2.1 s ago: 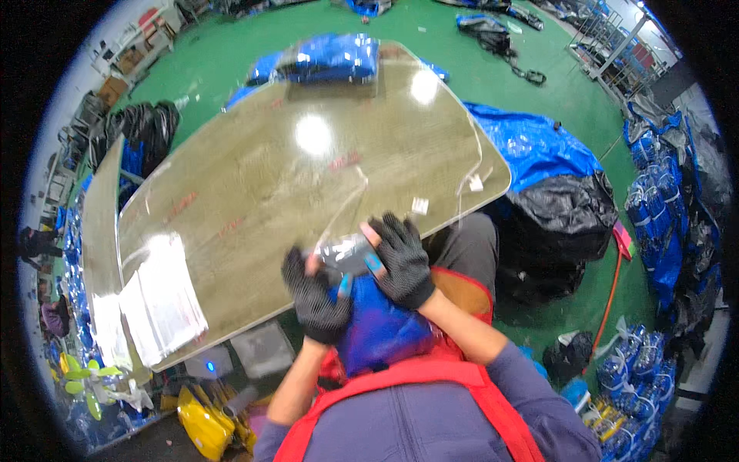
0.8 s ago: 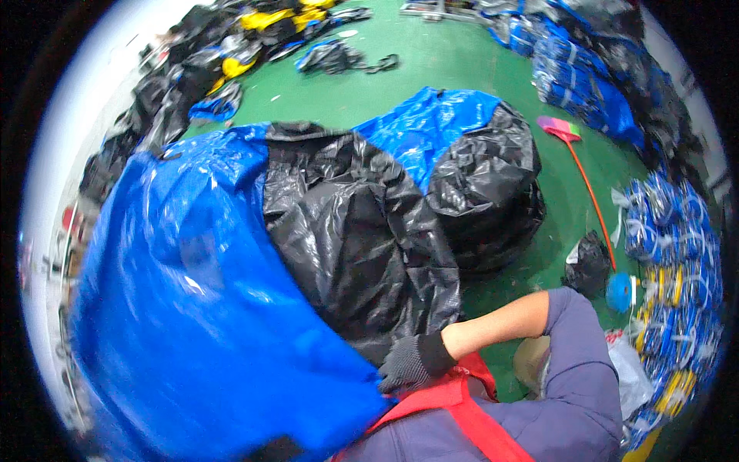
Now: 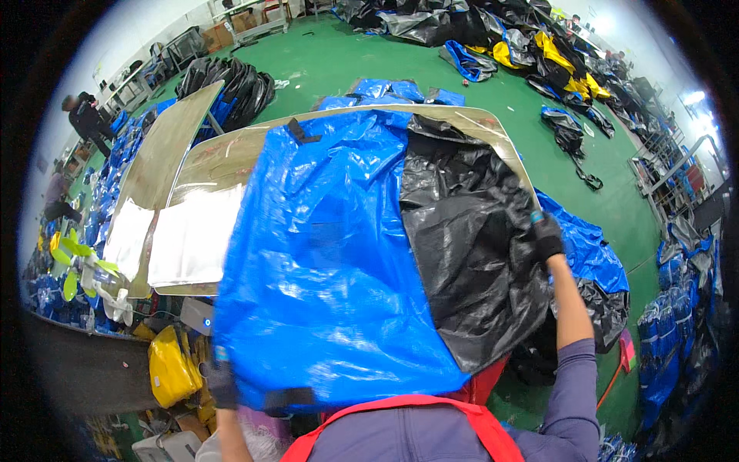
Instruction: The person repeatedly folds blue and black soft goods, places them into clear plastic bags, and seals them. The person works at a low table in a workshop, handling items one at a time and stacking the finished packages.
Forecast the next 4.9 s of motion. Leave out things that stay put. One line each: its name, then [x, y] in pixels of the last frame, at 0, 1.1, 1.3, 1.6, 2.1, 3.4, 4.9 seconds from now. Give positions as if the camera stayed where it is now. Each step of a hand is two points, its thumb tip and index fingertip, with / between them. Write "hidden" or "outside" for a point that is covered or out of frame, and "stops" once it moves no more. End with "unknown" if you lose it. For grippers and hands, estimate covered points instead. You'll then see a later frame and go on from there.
blue and black tarp bag: [375, 254] [428, 216] [430, 223] [435, 233] [390, 242] [401, 204] [405, 191]
left hand: [227, 350]/[223, 343] [477, 239]/[481, 205] [484, 254]/[490, 216] [475, 252]/[484, 223] [243, 337]/[231, 339] [264, 124]/[269, 122] [254, 74]/[243, 51]
right hand: [534, 214]/[535, 217] [531, 263]/[568, 228] [539, 267]/[562, 247] [576, 251]/[584, 211] [486, 225]/[489, 192] [493, 185]/[483, 168] [491, 175]/[486, 160]

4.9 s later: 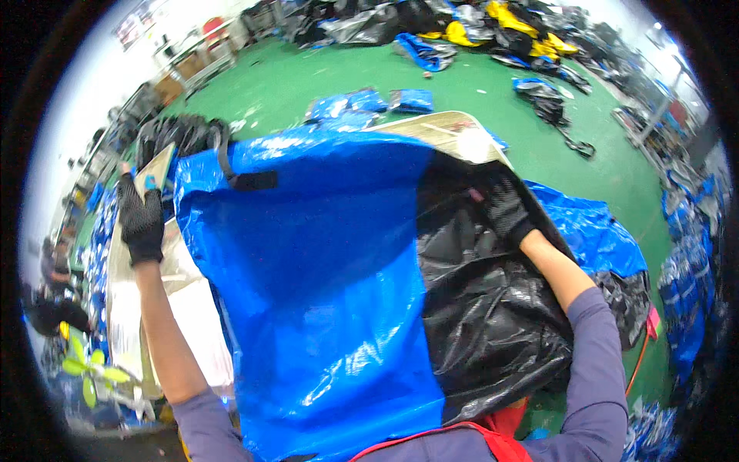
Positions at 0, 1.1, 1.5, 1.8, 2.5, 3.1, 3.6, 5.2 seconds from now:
blue and black tarp bag: [375, 289] [400, 328] [397, 334] [403, 333] [402, 306] [387, 313] [418, 280] [400, 284]
left hand: [161, 177]/[140, 154] [290, 273]/[286, 258] [294, 295]/[286, 266] [316, 280]/[303, 265] [446, 322]/[455, 298] [231, 324]/[239, 294] [489, 328]/[505, 308] [276, 283]/[271, 270]
right hand: [482, 197]/[472, 181] [471, 282]/[451, 271] [463, 270]/[452, 234] [482, 267]/[471, 232] [487, 267]/[490, 258] [496, 258]/[501, 247] [505, 273]/[509, 261] [450, 243]/[456, 240]

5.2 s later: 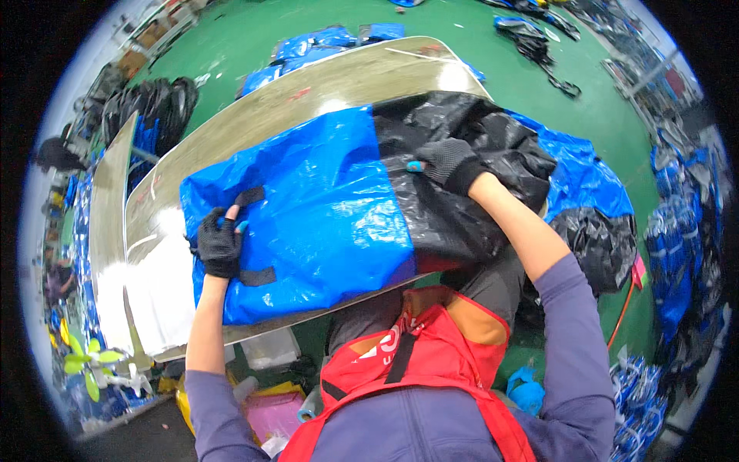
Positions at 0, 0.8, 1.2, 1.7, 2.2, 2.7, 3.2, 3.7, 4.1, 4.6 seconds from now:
blue and black tarp bag: [364, 208] [365, 200] [370, 197] [388, 242] [369, 258] [380, 244] [398, 238] [394, 232] [336, 266] [340, 260]
left hand: [238, 221]/[233, 209] [233, 225]/[223, 207] [399, 174]/[412, 154] [408, 279]/[423, 251] [222, 349]/[221, 333] [235, 301]/[220, 287] [442, 233]/[430, 184] [468, 237]/[451, 186] [468, 260]/[468, 229] [364, 264]/[355, 224]
right hand: [416, 163]/[422, 161] [427, 166]/[436, 125] [449, 239]/[442, 193] [419, 194]/[436, 168] [439, 171]/[459, 164] [451, 168]/[474, 168] [460, 171]/[468, 157] [545, 191]/[552, 184] [402, 255]/[397, 200] [353, 262]/[362, 211]

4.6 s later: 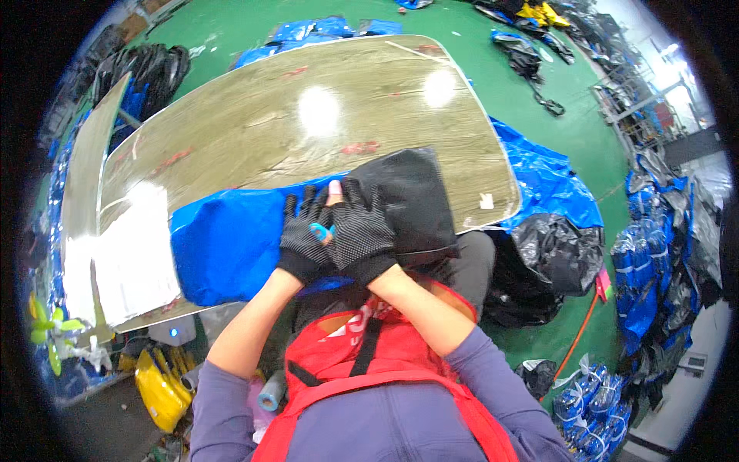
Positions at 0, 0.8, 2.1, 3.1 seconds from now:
blue and black tarp bag: [318, 231] [307, 227] [376, 199] [377, 242]
left hand: [340, 238]/[336, 198] [195, 286]/[200, 270] [403, 137]/[410, 123] [179, 249]/[174, 249]
right hand: [331, 232]/[346, 184] [281, 251]/[272, 218] [394, 204]/[404, 167] [422, 247]/[416, 234]

